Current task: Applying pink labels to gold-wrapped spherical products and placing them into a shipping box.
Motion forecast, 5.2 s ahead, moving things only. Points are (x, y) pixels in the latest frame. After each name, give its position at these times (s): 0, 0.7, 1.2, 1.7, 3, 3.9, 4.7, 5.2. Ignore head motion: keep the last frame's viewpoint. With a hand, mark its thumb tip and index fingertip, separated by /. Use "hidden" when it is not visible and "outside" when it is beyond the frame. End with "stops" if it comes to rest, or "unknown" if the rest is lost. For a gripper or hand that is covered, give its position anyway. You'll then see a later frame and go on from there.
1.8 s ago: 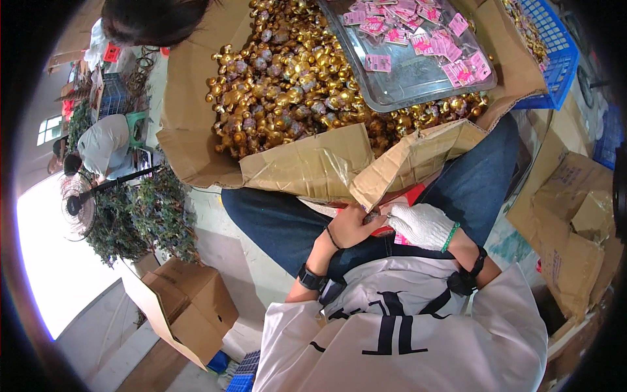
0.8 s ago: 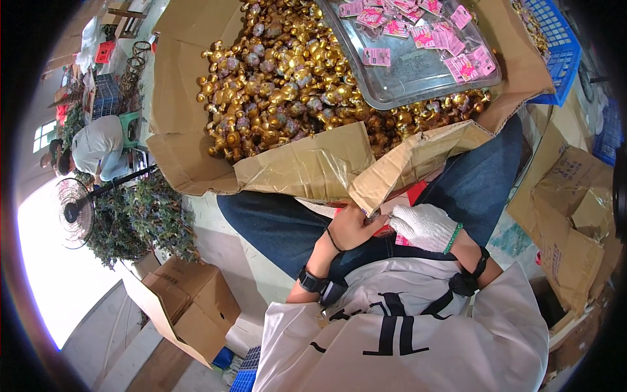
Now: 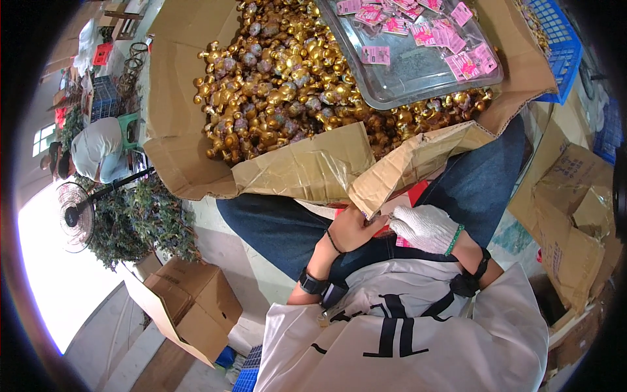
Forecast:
gold figurine keychain: (372, 220) hidden hidden hidden (385, 266) (388, 267) (396, 269) (393, 268)
pink label tag: (404, 241) (404, 242) (403, 244) (407, 237) (412, 272) stops
left hand: (385, 222)/(384, 201) (385, 221)/(384, 201) (384, 223)/(386, 206) (386, 221)/(384, 202) (390, 272)/(389, 256) (391, 276)/(392, 257) stops
right hand: (398, 230)/(397, 222) (402, 234)/(400, 225) (396, 234)/(401, 224) (401, 231)/(400, 223) (408, 267)/(410, 261) (412, 273)/(412, 262) (408, 269)/(411, 262) (410, 268)/(415, 260)

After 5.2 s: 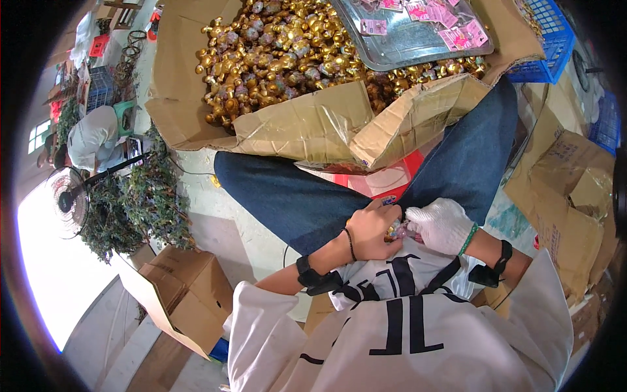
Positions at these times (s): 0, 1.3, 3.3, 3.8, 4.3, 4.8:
gold figurine keychain: (396, 231) (399, 230) (398, 233) (394, 228) (403, 218) hidden
pink label tag: (416, 237) (420, 236) hidden hidden (433, 230) hidden
left hand: (397, 242)/(396, 218) (403, 239)/(396, 220) (401, 241)/(394, 220) (396, 234)/(385, 217) (402, 228)/(399, 194) (386, 184)/(381, 159)
right hand: (414, 230)/(418, 222) (416, 231)/(418, 224) (411, 234)/(417, 226) (404, 231)/(408, 225) (426, 228)/(423, 217) (572, 53)/(571, 54)

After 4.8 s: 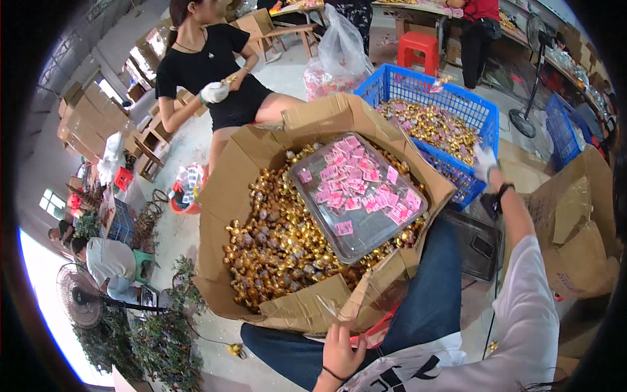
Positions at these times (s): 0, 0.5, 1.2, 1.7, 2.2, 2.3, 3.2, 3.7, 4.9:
pink label tag: (343, 228) (343, 228) (343, 228) (343, 228) (343, 228) (343, 228) (343, 228) (343, 228) (345, 246)
left hand: (362, 337)/(354, 322) (317, 307)/(306, 297) (320, 292)/(313, 288) stops
right hand: (473, 146)/(474, 147) (431, 200)/(428, 195) (348, 267)/(343, 258) (347, 267)/(344, 258) (347, 267)/(344, 258) (348, 267)/(344, 258) (348, 268)/(343, 258) (344, 267)/(337, 258) (335, 244)/(341, 241)

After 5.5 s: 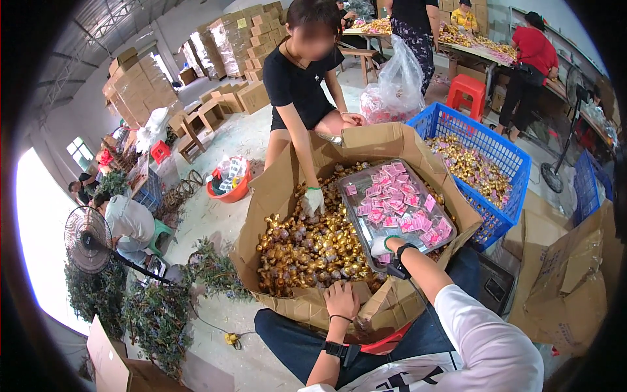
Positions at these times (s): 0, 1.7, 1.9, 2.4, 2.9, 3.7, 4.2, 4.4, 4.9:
pink label tag: (384, 258) hidden hidden (369, 258) (362, 274) (360, 280) (360, 281) (358, 281) (354, 282)
left hand: (354, 293)/(348, 287) (362, 308)/(352, 300) (369, 299)/(358, 289) (367, 294)/(358, 283) (373, 294)/(370, 285) (372, 297)/(368, 292) (372, 297)/(370, 291) (367, 293)/(364, 290) (350, 287)/(350, 290)
right hand: (378, 254)/(381, 254) (367, 264)/(370, 261) (366, 265)/(370, 263) (370, 258)/(361, 247) (360, 268)/(358, 271) (370, 279)/(359, 271) (369, 279)/(359, 274) (368, 280)/(357, 276) (357, 300)/(356, 290)

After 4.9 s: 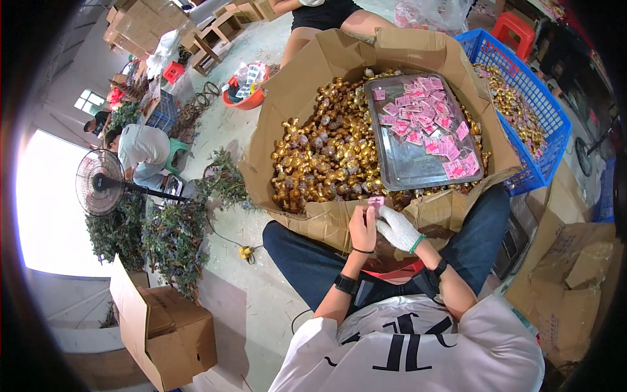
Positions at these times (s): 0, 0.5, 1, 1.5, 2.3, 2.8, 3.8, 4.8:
pink label tag: (376, 202) (375, 213) (372, 217) stops
left hand: (370, 207)/(370, 210) (367, 207)/(372, 212) (367, 207)/(373, 211) (353, 181)/(349, 184) (336, 195)/(340, 190) (332, 196)/(329, 184) (332, 185)/(324, 172) (333, 193)/(334, 194)
right hand: (376, 222)/(376, 210) (375, 224)/(373, 220) (375, 223)/(376, 224) (373, 223)/(371, 228) (376, 226)/(377, 230) (370, 227)/(371, 232) stops

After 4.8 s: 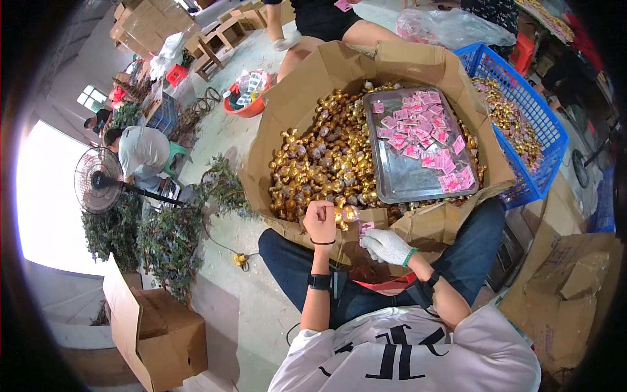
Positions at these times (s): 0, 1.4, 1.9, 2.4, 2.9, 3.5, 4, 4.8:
gold figurine keychain: (345, 216) (378, 268) (384, 270) (388, 270) (382, 264) (384, 272) (386, 279) (390, 303)
left hand: (329, 204)/(330, 204) (371, 248)/(368, 249) (377, 254)/(376, 248) (384, 260)/(389, 255) (373, 251)/(372, 251) (376, 252)/(372, 253) (376, 253)/(375, 252) (390, 283)/(387, 277)
right hand: (365, 240)/(366, 247) (406, 279)/(401, 275) (409, 282)/(400, 277) (404, 273)/(401, 276) (404, 277)/(401, 280) (402, 284)/(398, 287) (401, 286)/(399, 286) (404, 280)/(403, 276)

